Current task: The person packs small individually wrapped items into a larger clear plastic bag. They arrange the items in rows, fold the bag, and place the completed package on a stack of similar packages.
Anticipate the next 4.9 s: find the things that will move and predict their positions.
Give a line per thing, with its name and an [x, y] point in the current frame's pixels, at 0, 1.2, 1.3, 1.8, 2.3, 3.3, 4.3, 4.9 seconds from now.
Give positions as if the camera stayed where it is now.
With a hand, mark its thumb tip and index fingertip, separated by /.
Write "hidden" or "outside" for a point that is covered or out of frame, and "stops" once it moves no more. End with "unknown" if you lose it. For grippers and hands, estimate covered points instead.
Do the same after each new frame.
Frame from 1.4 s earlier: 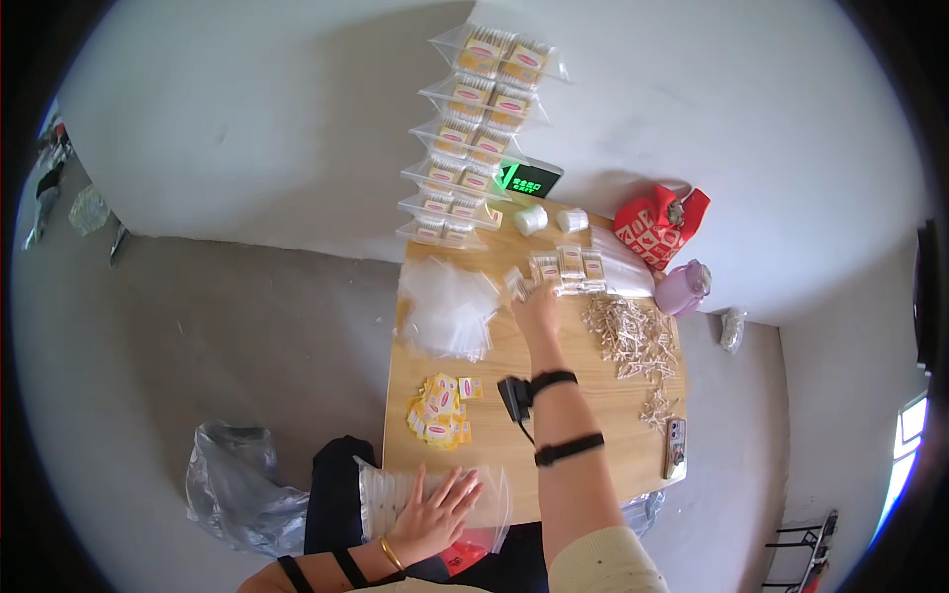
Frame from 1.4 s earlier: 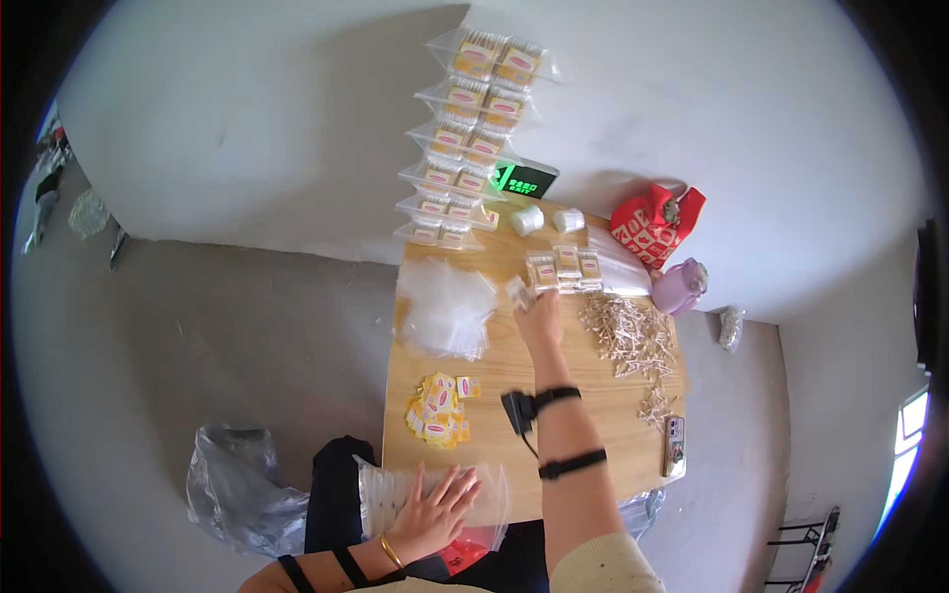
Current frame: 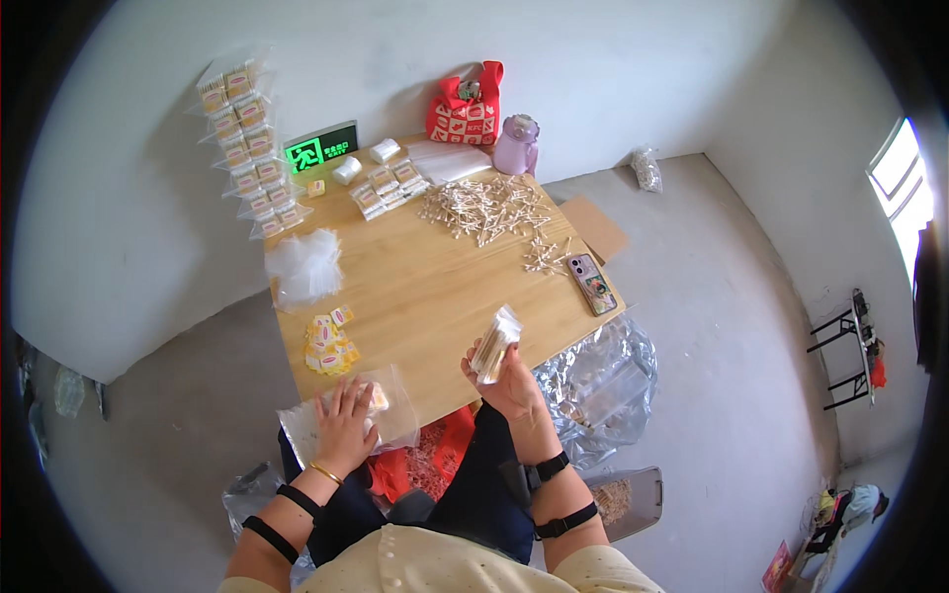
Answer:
small cotton swab packets: [495, 344] [398, 415] [391, 418] hidden hidden hidden hidden hidden
left hand: [375, 429]/[370, 387] [391, 431]/[372, 384] [392, 434]/[373, 385] [395, 444]/[375, 393] [399, 442]/[381, 396] [394, 436]/[395, 402] [376, 415]/[369, 380] [379, 429]/[361, 382]
right hand: [516, 344]/[487, 336] [398, 424]/[394, 401] [395, 430]/[385, 409] [379, 444]/[361, 422] [393, 432]/[376, 423] [376, 434]/[359, 413] [385, 415]/[372, 405] [388, 422]/[376, 416]

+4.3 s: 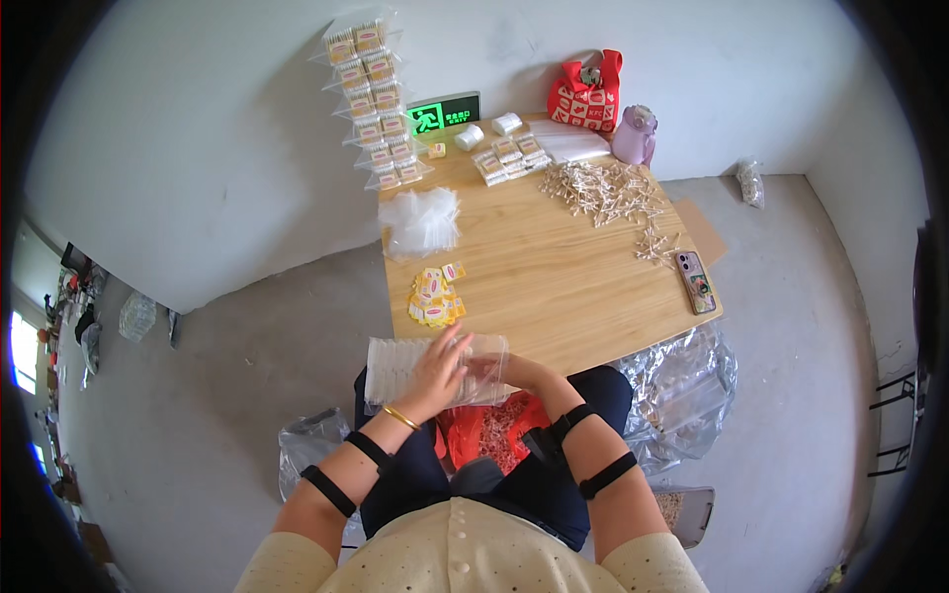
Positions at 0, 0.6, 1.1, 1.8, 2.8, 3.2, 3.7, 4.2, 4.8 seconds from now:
small cotton swab packets: [488, 165] [488, 165] [488, 165] [488, 165] [506, 216] [558, 318] [488, 364] stops
left hand: [471, 372]/[472, 336] [469, 387]/[461, 338] [472, 390]/[467, 344] [476, 396]/[473, 362] [481, 402]/[477, 366] [476, 394]/[476, 357] [473, 389]/[462, 337] [470, 396]/[461, 342] [478, 398]/[480, 340]
right hand: [477, 376]/[465, 365] [478, 383]/[467, 376] [472, 382]/[463, 361] [534, 258]/[535, 267] [516, 220]/[526, 228] [565, 344]/[575, 329] [492, 372]/[488, 362] [481, 368]/[471, 348] [481, 374]/[474, 351]

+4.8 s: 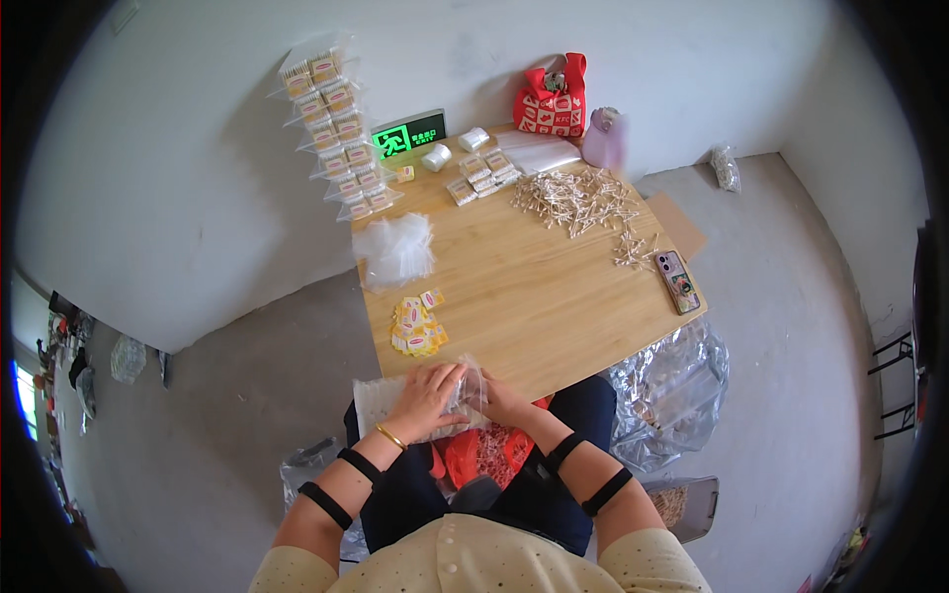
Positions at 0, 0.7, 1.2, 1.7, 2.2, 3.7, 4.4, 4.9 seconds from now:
small cotton swab packets: [461, 191] [461, 191] [461, 191] [461, 191] [453, 187] [530, 349] [485, 410] [457, 413]
left hand: [468, 422]/[464, 366] [476, 409]/[476, 370] [482, 413]/[480, 380] [489, 419]/[485, 384] [490, 419]/[484, 384] [478, 406]/[476, 378] [477, 412]/[473, 363] [469, 434]/[448, 433]
right hand: [469, 398]/[460, 375] [470, 385]/[471, 369] [510, 313]/[507, 313] [476, 182]/[489, 165] [458, 188]/[475, 180] [534, 362]/[539, 340] [485, 415]/[478, 400] [462, 427]/[451, 406]

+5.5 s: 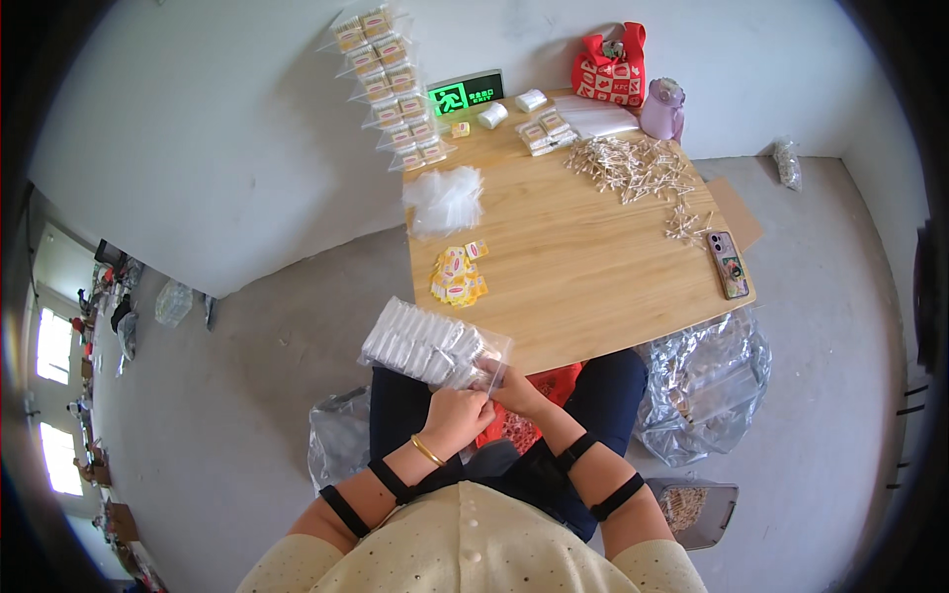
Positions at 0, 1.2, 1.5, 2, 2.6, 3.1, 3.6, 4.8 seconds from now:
large clear plastic bag of swab packets: [434, 348] [493, 345] [460, 335] [449, 331] [457, 330] [467, 333] [472, 338] [494, 349]
left hand: [490, 404]/[479, 410] [456, 344]/[459, 364] [415, 324]/[414, 338] [403, 303]/[396, 312] [465, 333]/[445, 301] [471, 325]/[465, 305] [467, 330]/[464, 301] [446, 337]/[451, 326]
right hand: [475, 385]/[472, 363] [482, 353]/[514, 341] [452, 343]/[481, 336] [474, 328]/[475, 306] [480, 297]/[482, 300] [483, 300]/[485, 301] [478, 299]/[479, 297] [550, 326]/[563, 323]

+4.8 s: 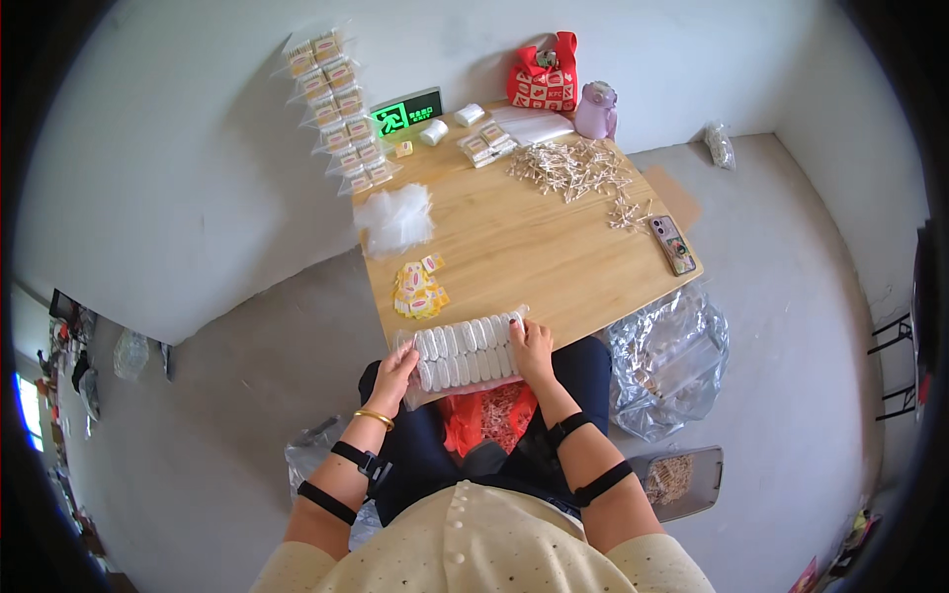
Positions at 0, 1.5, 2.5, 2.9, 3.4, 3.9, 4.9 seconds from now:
large clear plastic bag of swab packets: [461, 356] [452, 361] [441, 367] [443, 366] [463, 404] [454, 423] [453, 375]
left hand: [414, 351]/[415, 341] [400, 367]/[401, 370] [375, 373]/[387, 367] [384, 361]/[398, 352] [392, 371]/[409, 365] [394, 392]/[395, 399] [370, 388]/[383, 393]
right hand: [510, 326]/[521, 322] [500, 315]/[503, 326] [495, 331]/[472, 323] [480, 324]/[460, 305] [479, 359]/[481, 349] [473, 372]/[492, 358] [531, 311]/[509, 310]

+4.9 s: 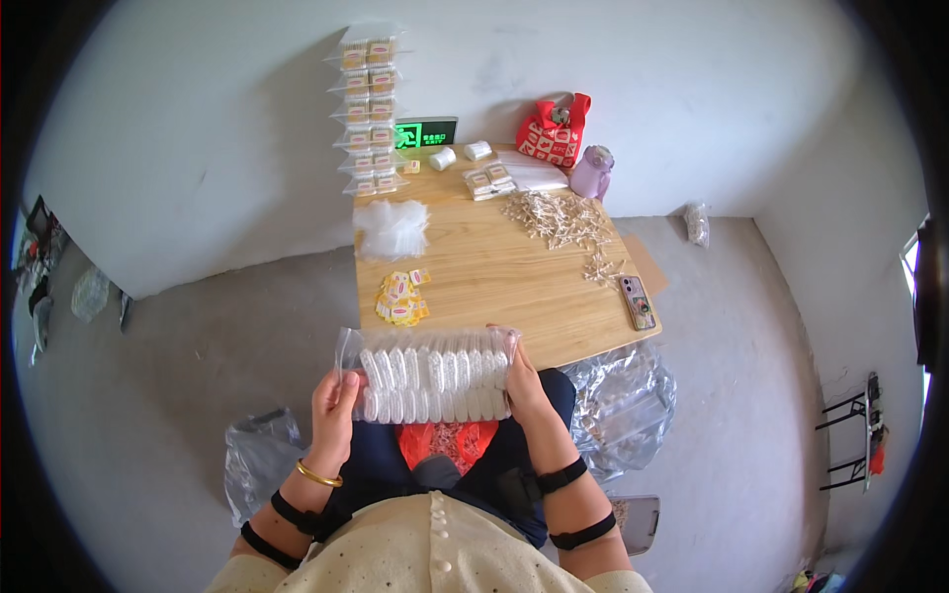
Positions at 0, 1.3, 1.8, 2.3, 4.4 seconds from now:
left hand: [352, 374]/[361, 383] [372, 355]/[378, 341] [374, 351]/[382, 337] [368, 341]/[381, 333] [381, 353]/[380, 364]
right hand: [510, 334]/[487, 331] [518, 336]/[505, 338] [501, 332]/[488, 331] [494, 334]/[471, 337] [400, 373]/[400, 337]

